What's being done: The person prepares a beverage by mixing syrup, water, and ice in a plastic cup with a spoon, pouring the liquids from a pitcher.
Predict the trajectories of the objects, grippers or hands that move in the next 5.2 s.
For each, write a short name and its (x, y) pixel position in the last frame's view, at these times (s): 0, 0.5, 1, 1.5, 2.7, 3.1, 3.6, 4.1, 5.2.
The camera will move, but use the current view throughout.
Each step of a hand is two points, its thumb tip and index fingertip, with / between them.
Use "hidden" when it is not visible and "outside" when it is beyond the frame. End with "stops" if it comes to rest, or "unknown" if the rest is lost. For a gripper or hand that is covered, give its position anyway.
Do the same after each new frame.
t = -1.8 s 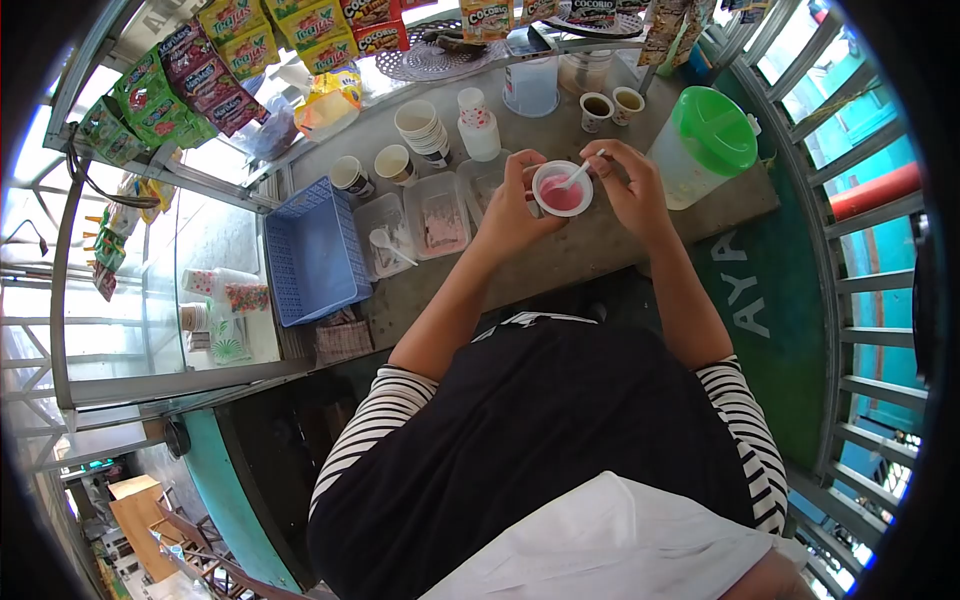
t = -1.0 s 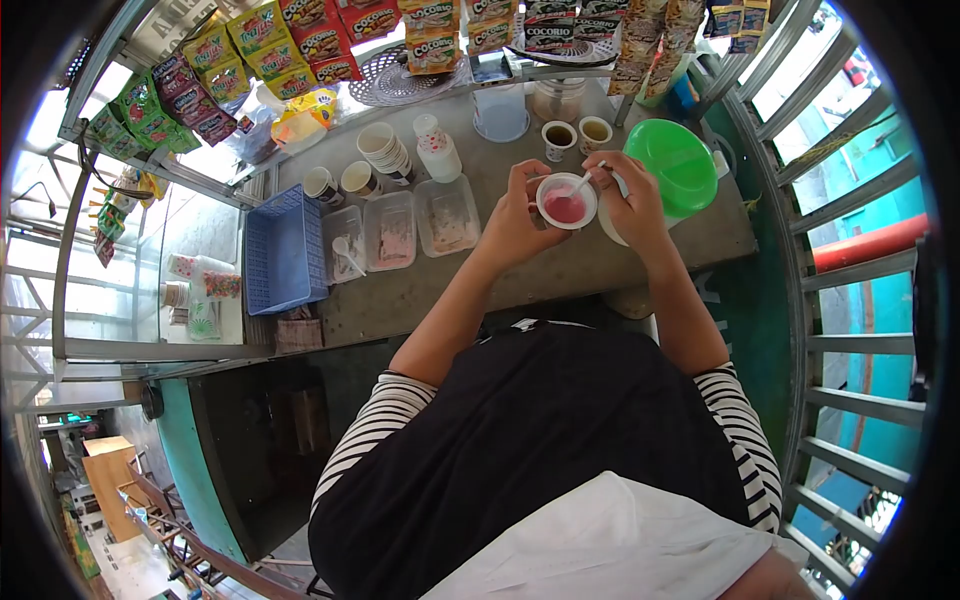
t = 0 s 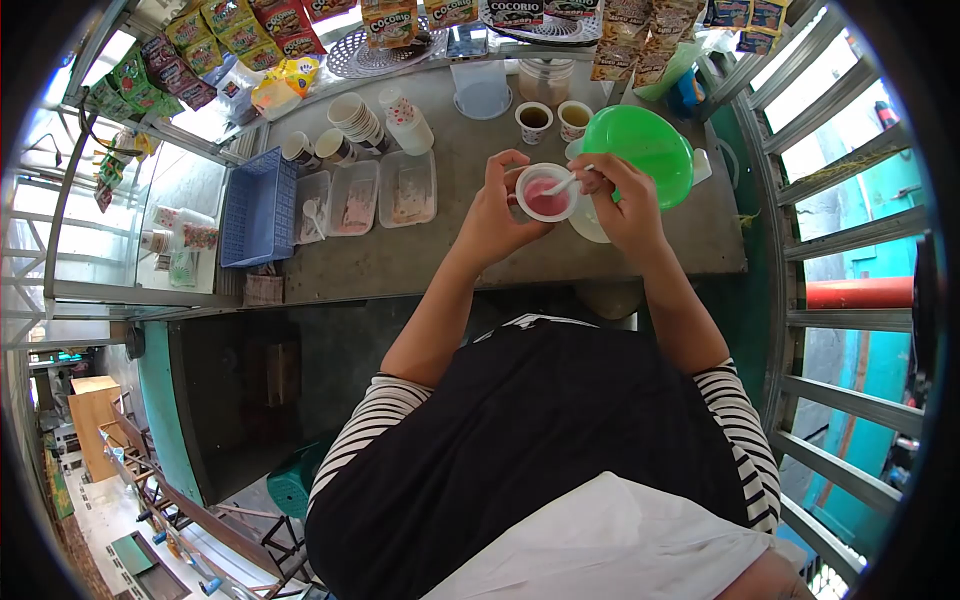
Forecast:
plastic cup of pink drink: (547, 193) (529, 163) (482, 120) (492, 126) (518, 125) (531, 154) (486, 192) (467, 220) (488, 222)
white plastic spoon: (564, 184) (553, 155) (503, 112) hidden (550, 108) (572, 131) (507, 168) hidden (494, 193)
pitcher with green lid: (634, 162) (634, 162) (634, 162) (634, 162) (634, 162) (634, 162) (596, 170) (534, 189) (543, 197)
left hand: (554, 222)/(522, 158) (535, 190)/(507, 129) (499, 142)/(468, 96) (505, 140)/(475, 104) (527, 155)/(489, 72) (547, 188)/(497, 101) (505, 215)/(450, 155) (485, 235)/(433, 188) (496, 241)/(483, 213)
right hand: (585, 174)/(579, 168) (567, 156)/(559, 142) (606, 111)/(606, 93) (603, 116)/(596, 105) (555, 98)/(551, 88) (692, 145)/(702, 131) (666, 145)/(662, 150) (552, 161)/(585, 154) (547, 175)/(584, 162)

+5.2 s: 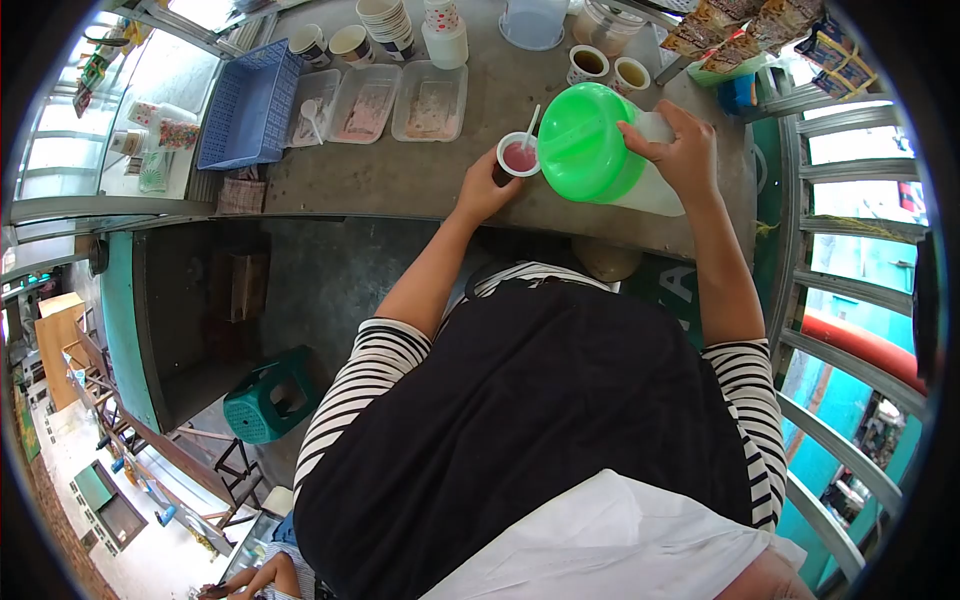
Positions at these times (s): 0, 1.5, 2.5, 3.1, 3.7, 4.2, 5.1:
plastic cup of pink drink: (518, 156) (526, 155) (549, 145) (548, 153) (556, 136) (575, 97) (465, 44)
white plastic spoon: (531, 127) (523, 124) (549, 115) (546, 123) (554, 105) (583, 59) (491, 18)
pitcher with green lid: (606, 148) (624, 146) (639, 145) (638, 152) (689, 143) (693, 156) (693, 156)
left hand: (522, 179)/(514, 145) (537, 178)/(519, 138) (561, 168)/(540, 128) (556, 173)/(538, 136) (570, 159)/(549, 118) (582, 128)/(573, 72) (463, 76)/(473, 22)
right hand: (620, 127)/(659, 127) (659, 129)/(688, 127) (672, 127)/(703, 132) (661, 138)/(690, 131) (757, 166)/(749, 169) (654, 96)/(667, 70) outside/(514, 2)

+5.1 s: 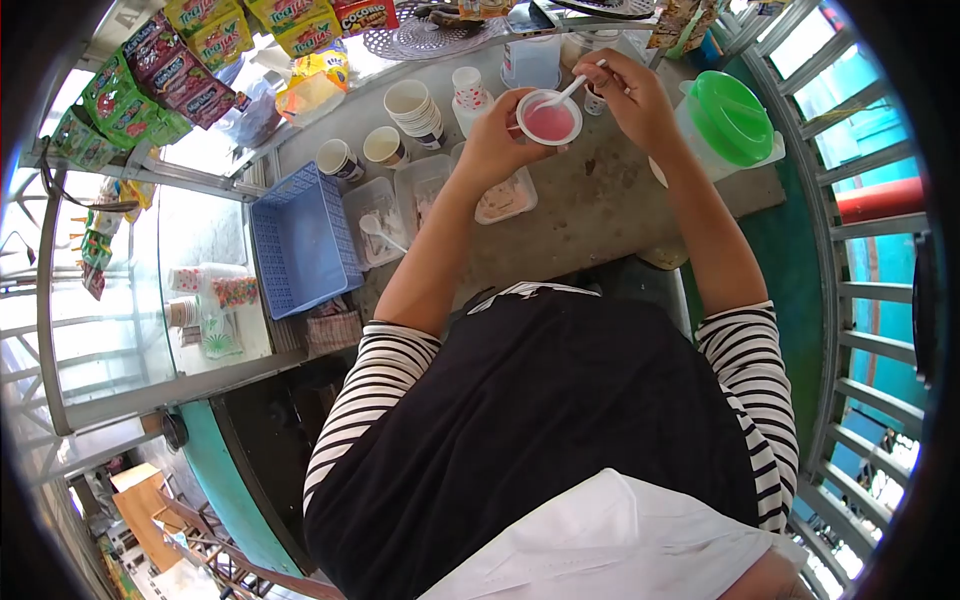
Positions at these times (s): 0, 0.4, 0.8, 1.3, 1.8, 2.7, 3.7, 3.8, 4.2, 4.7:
plastic cup of pink drink: (547, 118) (556, 112) (559, 111) (565, 105) stops
white plastic spoon: (570, 90) (575, 92) (569, 99) (601, 95) (617, 118) (501, 203) (306, 292) (318, 274) (392, 252) (433, 269)
left hand: (562, 149)/(538, 95) (573, 141)/(546, 92) (575, 133)/(550, 93) (584, 122)/(554, 90) (580, 106)/(551, 87) (527, 203)/(523, 191) (323, 294)/(332, 300) (339, 278)/(348, 283) (414, 268)/(409, 256) (390, 318)/(389, 308)
right hand: (584, 70)/(580, 69) (581, 77)/(581, 77) (585, 96)/(579, 85) (620, 109)/(620, 99) (652, 133)/(649, 137) (542, 198)/(543, 202) (459, 245)/(462, 234) (446, 256)/(445, 246) (432, 277)/(434, 277) (474, 272)/(470, 258)

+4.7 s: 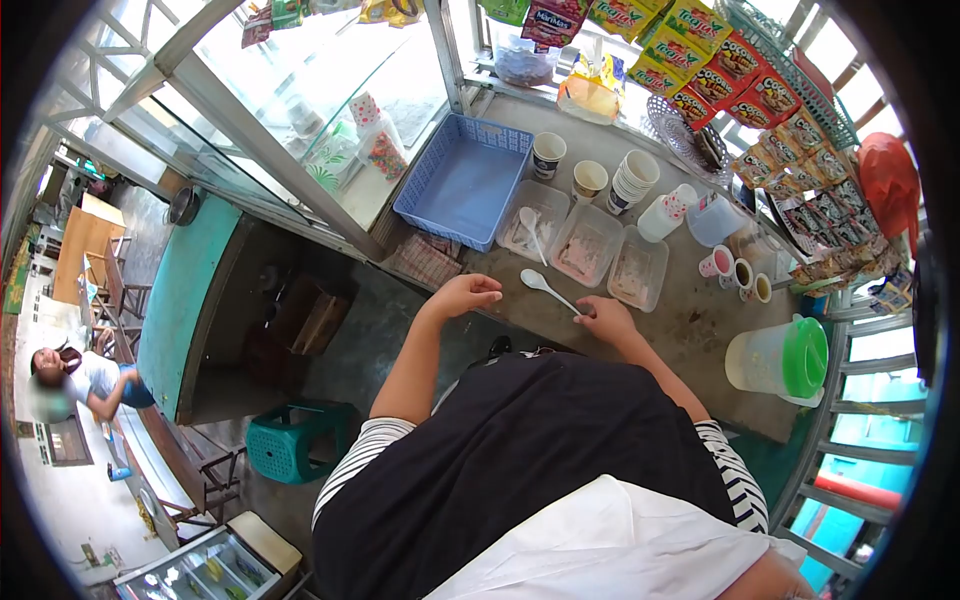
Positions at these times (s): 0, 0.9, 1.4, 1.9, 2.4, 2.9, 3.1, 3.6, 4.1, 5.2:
white plastic spoon: (549, 291) (570, 297) stops
polka-dot plastic cup: (679, 201) (679, 201) (679, 201) (679, 201) (685, 194) (698, 171) (708, 180) (703, 270) (667, 296) (657, 322)
polka-dot plastic cup: hidden hidden hidden hidden hidden (708, 186) (727, 199) (729, 283) (685, 303) (828, 394)
left hand: (499, 297)/(498, 289) (548, 262)/(541, 269) (645, 189)/(641, 183) (686, 205)/(688, 165) (691, 201)/(694, 180) (698, 172)/(690, 137) (706, 177)/(700, 155) (696, 275)/(699, 251) (671, 330)/(680, 288) (676, 339)/(675, 321)
right hand: (577, 320)/(579, 308) (616, 344)/(625, 335) (660, 353)/(661, 353) (682, 373)/(683, 367) (698, 361)/(698, 350) (701, 355)/(699, 343) (707, 342)/(704, 331) (735, 308)/(738, 265) (686, 332)/(701, 278) (812, 519)/(795, 495)

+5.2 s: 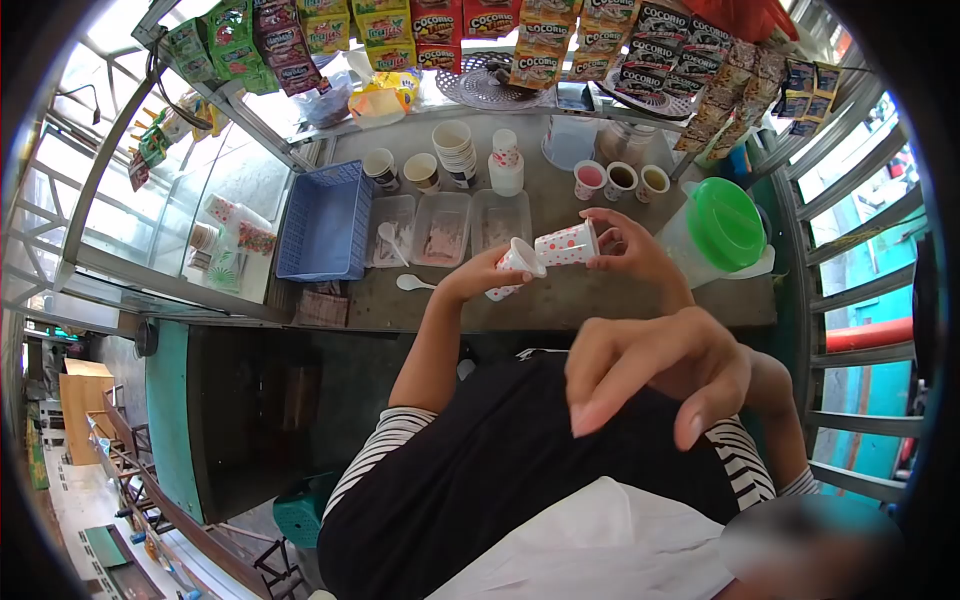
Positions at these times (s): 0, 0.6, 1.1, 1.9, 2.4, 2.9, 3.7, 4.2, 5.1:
polka-dot plastic cup: (513, 268) (525, 273) (524, 280) (515, 279) (514, 280) (506, 266) (575, 222) (567, 265) (565, 271)
polka-dot plastic cup: (567, 244) (609, 250) (605, 264) (594, 252) (575, 248) (558, 232) (599, 190) (554, 208) (560, 211)
left hand: (530, 277)/(534, 259) (545, 280)/(545, 265) (542, 286)/(543, 271) (531, 287)/(531, 271) (532, 288)/(530, 272) (528, 274)/(517, 252) (594, 241)/(572, 200) (580, 280)/(557, 244) (564, 307)/(545, 253)
right hand: (676, 458)/(586, 425) (712, 496)/(671, 503) (677, 479)/(658, 482) (622, 428)/(492, 417) (550, 319)/(499, 272) (579, 235)/(562, 187) (597, 215)/(585, 171) (551, 230)/(547, 188) (771, 247)/(777, 245)

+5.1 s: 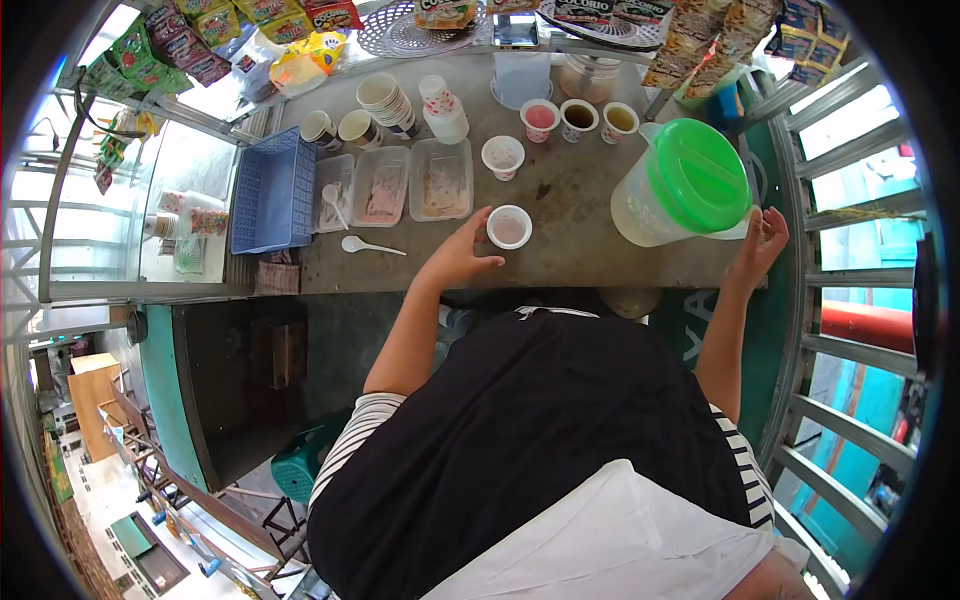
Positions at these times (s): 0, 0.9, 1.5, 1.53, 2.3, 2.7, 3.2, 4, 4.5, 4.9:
white plastic spoon: (369, 246) (369, 246) (379, 246) (378, 245) (364, 236) (454, 185) (473, 195) (465, 177) (480, 170) (522, 199)
pitcher with green lid: (682, 184) (644, 171) (668, 184) stops
left hand: (503, 267)/(485, 206) (502, 255)/(486, 214) (367, 254)/(364, 239) (366, 253)/(363, 239) (337, 257)/(335, 243) (345, 267)/(349, 251) (362, 266)/(373, 252) (430, 250)/(441, 233) (500, 269)/(488, 216) (518, 251)/(497, 206)
right hand: (759, 209)/(767, 206) (719, 158)/(714, 160) (761, 171)/(775, 176) (752, 172)/(769, 175) (373, 250)/(382, 239) (461, 189)/(472, 188) (484, 182)/(488, 181) (483, 167)/(492, 168) (505, 158)/(513, 161) (548, 184)/(559, 190)

